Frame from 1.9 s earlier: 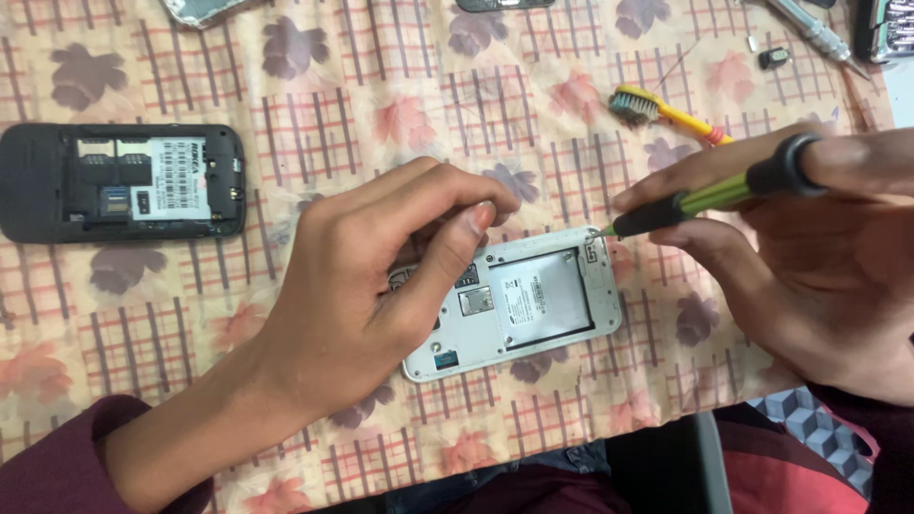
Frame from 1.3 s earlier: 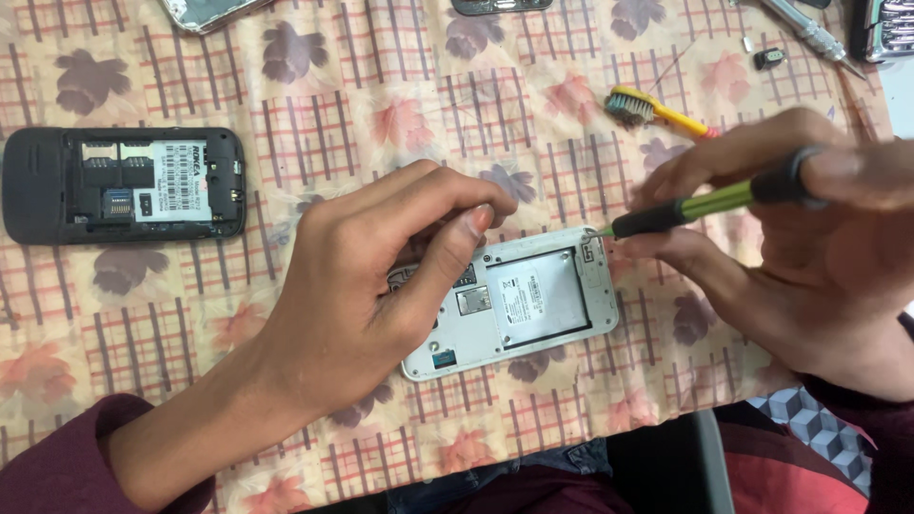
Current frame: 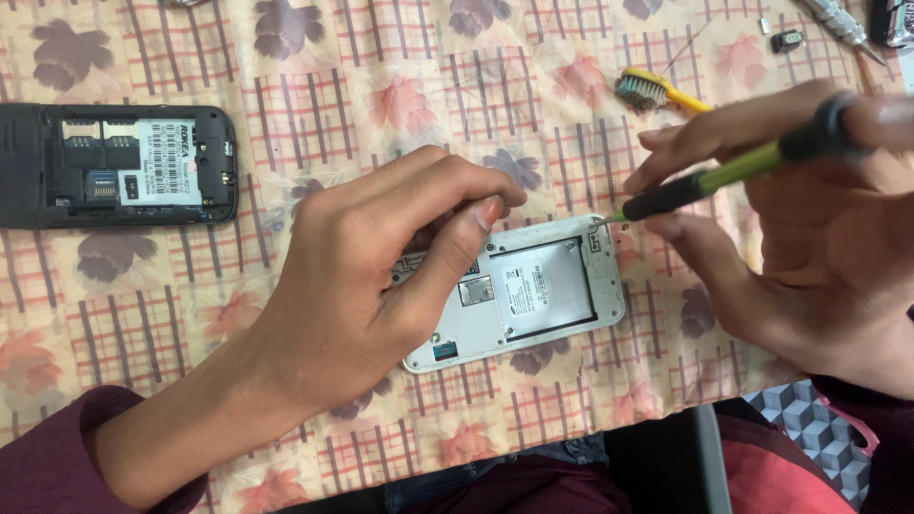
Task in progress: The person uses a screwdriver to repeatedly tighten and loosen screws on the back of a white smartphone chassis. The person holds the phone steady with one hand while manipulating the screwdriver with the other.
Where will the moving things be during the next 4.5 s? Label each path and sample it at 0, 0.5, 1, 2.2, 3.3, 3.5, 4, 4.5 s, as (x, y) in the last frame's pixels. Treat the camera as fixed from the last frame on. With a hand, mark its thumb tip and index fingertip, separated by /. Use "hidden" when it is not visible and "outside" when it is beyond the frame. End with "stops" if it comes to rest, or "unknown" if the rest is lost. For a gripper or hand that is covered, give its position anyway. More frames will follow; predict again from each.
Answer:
white smartphone chassis: (506, 296) (503, 293) (503, 294) (495, 166) (491, 261) (495, 260) (478, 246) (487, 253)
green and black screwdriver: (735, 170) (733, 163) (740, 168) (842, 155) (761, 216) (775, 220) (734, 254) (725, 288)
left hand: (484, 216)/(513, 207) (479, 214)/(508, 206) (499, 230)/(511, 211) (469, 220)/(451, 180) (491, 260)/(504, 192) (514, 316)/(516, 228) (533, 324)/(524, 278) (531, 320)/(524, 303)
right hand: (657, 223)/(726, 131) (668, 209)/(779, 85) (681, 203)/(781, 92) (734, 215)/(825, 112) (697, 244)/(723, 196) (711, 256)/(705, 221) (695, 280)/(716, 228) (658, 300)/(684, 244)

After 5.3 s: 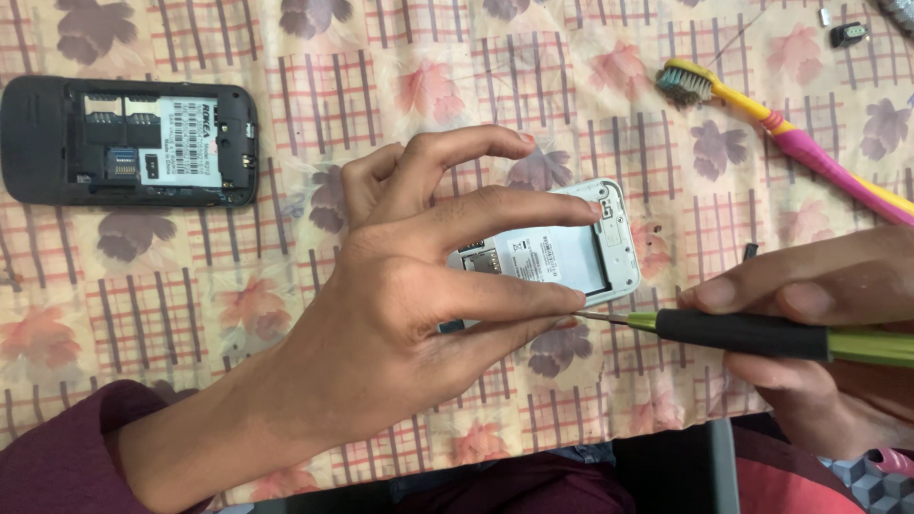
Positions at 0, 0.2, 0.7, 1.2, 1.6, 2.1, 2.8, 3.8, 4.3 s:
white smartphone chassis: (520, 257) (521, 257) (524, 247) (509, 295) (495, 291) (486, 291) (488, 283) stops
green and black screwdriver: (800, 340) (801, 341) (761, 317) (686, 145) (661, 193) (646, 201) (661, 194) (665, 200) (696, 193)
left hand: (561, 340)/(572, 322) (560, 340)/(571, 321) (565, 315)/(566, 289) (331, 180)/(422, 44) (378, 192)/(470, 94) (380, 194)/(475, 122) (388, 200)/(490, 131) (397, 202)/(489, 153) (395, 201)/(487, 152)
right hand: (754, 327)/(795, 265) (755, 328)/(789, 263) (698, 315)/(686, 274) (605, 206)/(631, 91) (590, 226)/(653, 116) (599, 252)/(625, 139) (592, 228)/(634, 117) (598, 237)/(622, 158) (616, 229)/(640, 154)

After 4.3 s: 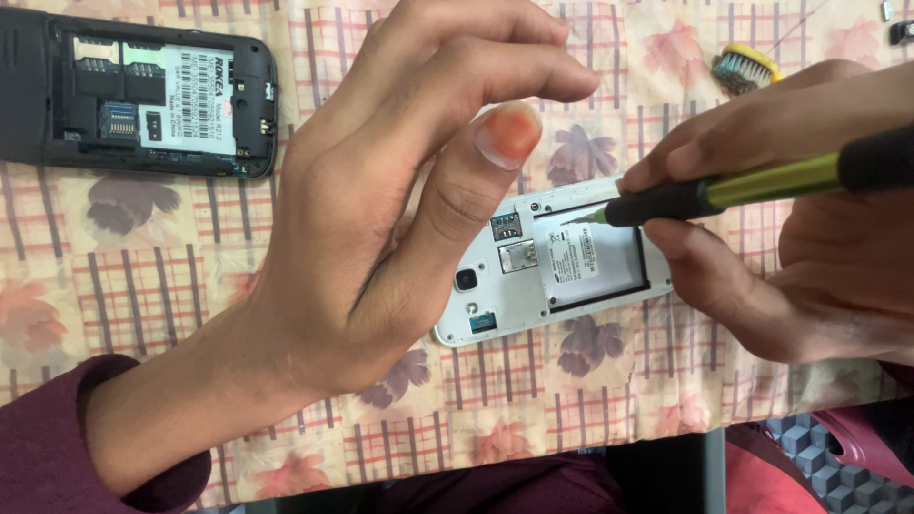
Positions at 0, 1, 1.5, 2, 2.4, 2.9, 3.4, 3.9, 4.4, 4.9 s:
green and black screwdriver: (750, 184) (781, 177) (769, 109) (770, 118) (766, 146) (738, 168) (726, 198) (614, 191) (691, 208) (659, 239)
left hand: (460, 167)/(544, 123) (548, 224)/(548, 208) (538, 199)/(553, 187) (542, 195)/(554, 180) (548, 185)/(554, 168) (554, 184)/(563, 165) (524, 186)/(534, 76) (499, 141)/(534, 69) (481, 130)/outside (483, 132)/outside
right hand: (652, 220)/(696, 138) (710, 182)/(728, 125) (699, 144)/(717, 75) (704, 146)/(737, 83) (703, 165)/(736, 103) (669, 201)/(703, 123) (654, 244)/(653, 136) (620, 262)/(605, 204) (645, 273)/(629, 233) (650, 274)/(618, 233)

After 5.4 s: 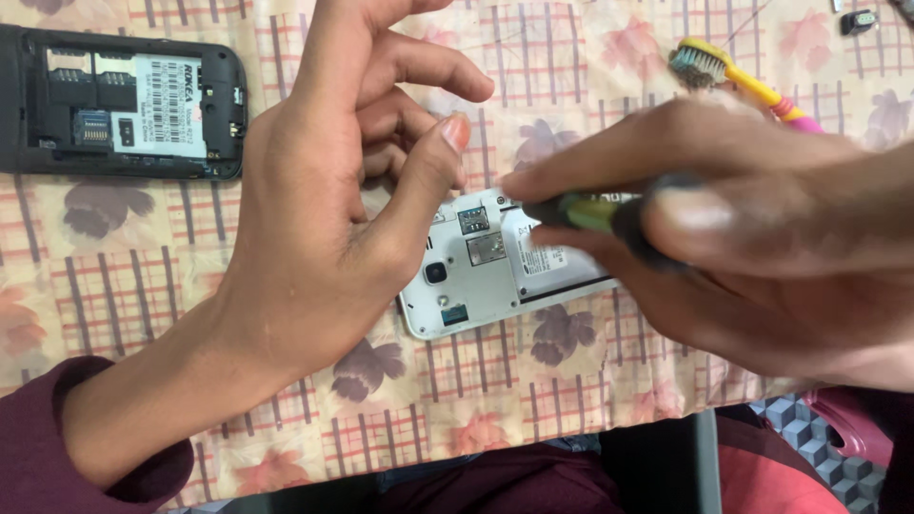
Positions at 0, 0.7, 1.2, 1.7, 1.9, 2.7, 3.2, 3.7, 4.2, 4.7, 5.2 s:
white smartphone chassis: (511, 257) (519, 258) (521, 253) (523, 251) (525, 248) (522, 250) (525, 250) (527, 247) (525, 253) stops
green and black screwdriver: (597, 214) (604, 180) (632, 150) (772, 87) (761, 85) (741, 130) (787, 129) (802, 126) (793, 155) (796, 178) (776, 165)
left hand: (446, 130)/outside (449, 129)/outside (456, 131)/outside (465, 137)/(472, 15) (464, 134)/(466, 12) (463, 144)/(464, 29) (456, 146)/(484, 57) (463, 144)/(499, 93) (460, 150)/(504, 130) (456, 163)/(497, 156) (469, 153)/(519, 151)
right hand: (605, 255)/(554, 208) (587, 257)/(540, 207) (622, 216)/(617, 180) (693, 162)/(687, 131) (693, 157)/(693, 81) (697, 191)/(717, 69) (727, 164)/(721, 144) (722, 171)/(729, 133) (735, 207)/(724, 137) (749, 217)/(733, 189) (707, 198)/(733, 142)

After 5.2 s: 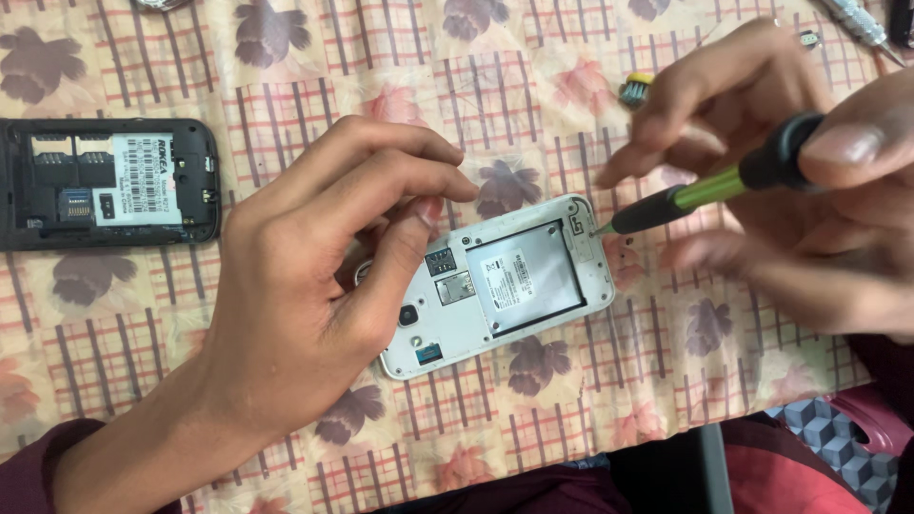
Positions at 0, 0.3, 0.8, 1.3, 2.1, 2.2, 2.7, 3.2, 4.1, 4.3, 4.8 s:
white smartphone chassis: (487, 288) (486, 286) (488, 288) (488, 287) (489, 287) (488, 288) (490, 281) (487, 276) (488, 276) (489, 270) (502, 224)
green and black screwdriver: (708, 188) (699, 191) (715, 169) (739, 157) (719, 150) (716, 154) (720, 168) (706, 164) (728, 139) (729, 138) (871, 49)
left hand: (424, 197)/(470, 192) (415, 207)/(457, 200) (420, 216)/(458, 206) (417, 214)/(457, 208) (424, 210)/(462, 207) (414, 219)/(452, 216) (524, 422)/(552, 330) (512, 457)/(570, 335) (535, 422)/(566, 330) (518, 346)/(482, 213) (485, 264)/(519, 200)
right hand: (655, 220)/(662, 173) (662, 204)/(655, 150) (643, 240)/(746, 106) (675, 197)/(673, 146) (664, 208)/(659, 122) (677, 212)/(722, 97) (655, 246)/(775, 81) (664, 237)/(726, 81) (674, 204)/(681, 98) (673, 205)/(662, 93) (812, 78)/(784, 63)

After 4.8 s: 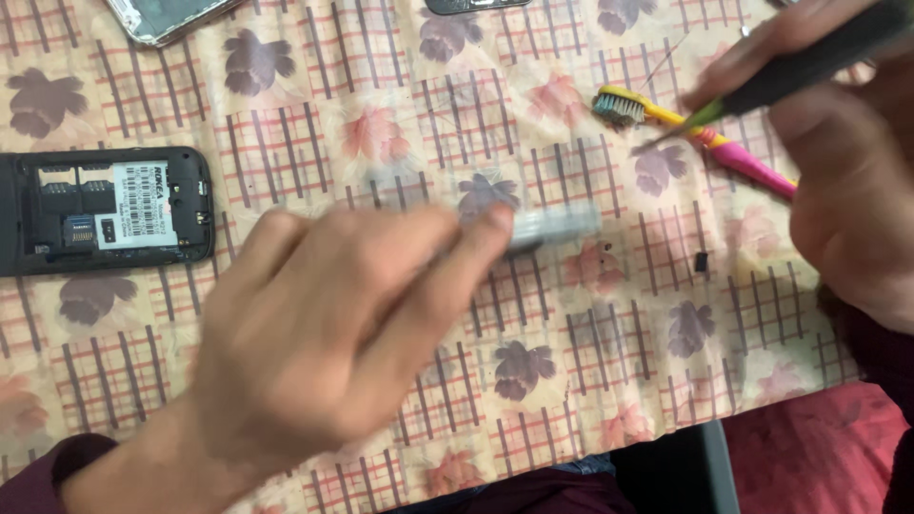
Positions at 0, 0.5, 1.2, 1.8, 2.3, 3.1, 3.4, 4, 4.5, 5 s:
white smartphone chassis: (478, 240) (418, 227) (414, 191) (402, 171) (468, 320) (472, 315) (473, 314) (477, 311) (471, 311) (471, 316)
green and black screwdriver: (814, 60) (796, 29) (654, 158) (684, 150) (756, 65) (695, 78) (689, 85) (698, 95) (685, 91) (677, 129)
left hand: (466, 279)/(491, 217) (452, 265)/(459, 238) (370, 201)/(411, 164) (371, 195)/(377, 153) (464, 310)/(488, 264) (468, 310)/(491, 264) (469, 311)/(490, 263) (474, 305)/(497, 254) (503, 392)/(505, 257) (506, 393)/(501, 256)
right hand: (764, 89)/(735, 76) (773, 73)/(760, 36) (612, 217)/(713, 52) (652, 210)/(733, 79) (672, 152)/(734, 53) (649, 158)/outside (648, 164)/outside (636, 171)/(658, 108) (638, 171)/outside (634, 205)/(737, 46)

